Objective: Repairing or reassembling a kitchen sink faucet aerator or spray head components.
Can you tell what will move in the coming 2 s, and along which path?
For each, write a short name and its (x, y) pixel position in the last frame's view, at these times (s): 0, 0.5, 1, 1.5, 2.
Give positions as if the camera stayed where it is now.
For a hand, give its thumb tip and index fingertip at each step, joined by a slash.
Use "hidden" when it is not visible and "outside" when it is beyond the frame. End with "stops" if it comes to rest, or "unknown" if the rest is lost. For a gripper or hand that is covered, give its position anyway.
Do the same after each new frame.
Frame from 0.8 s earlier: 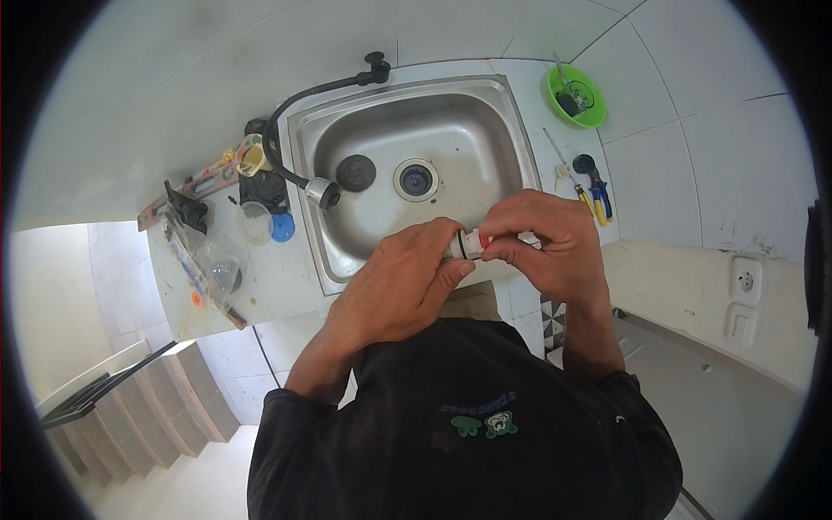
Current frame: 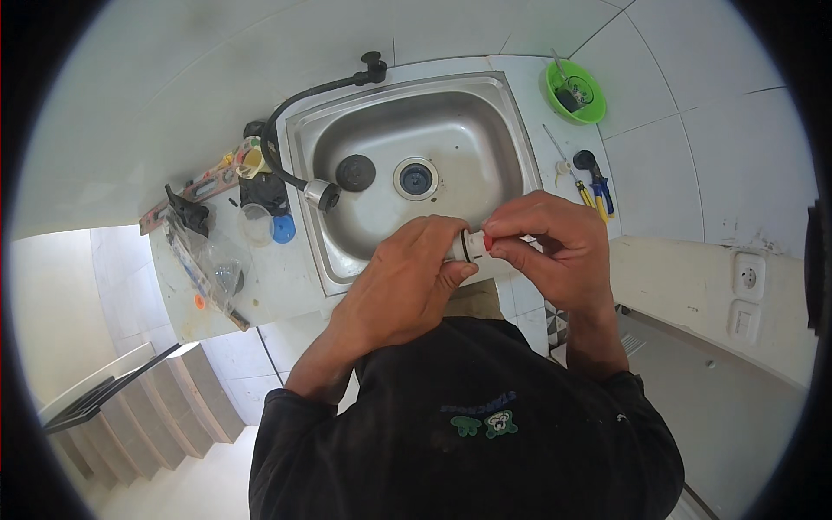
white faucet cartridge with red seal and black ring: (473, 244) (470, 253) (461, 256) (450, 251) (425, 248)
left hand: (468, 265)/(461, 231) (471, 271)/(468, 234) (459, 262)/(481, 251) (443, 258)/(481, 248) (402, 240)/(439, 269)
right hand: (496, 249)/(495, 232) (494, 254)/(496, 234) (480, 267)/(496, 200) (465, 262)/(473, 204) (473, 264)/(473, 215)

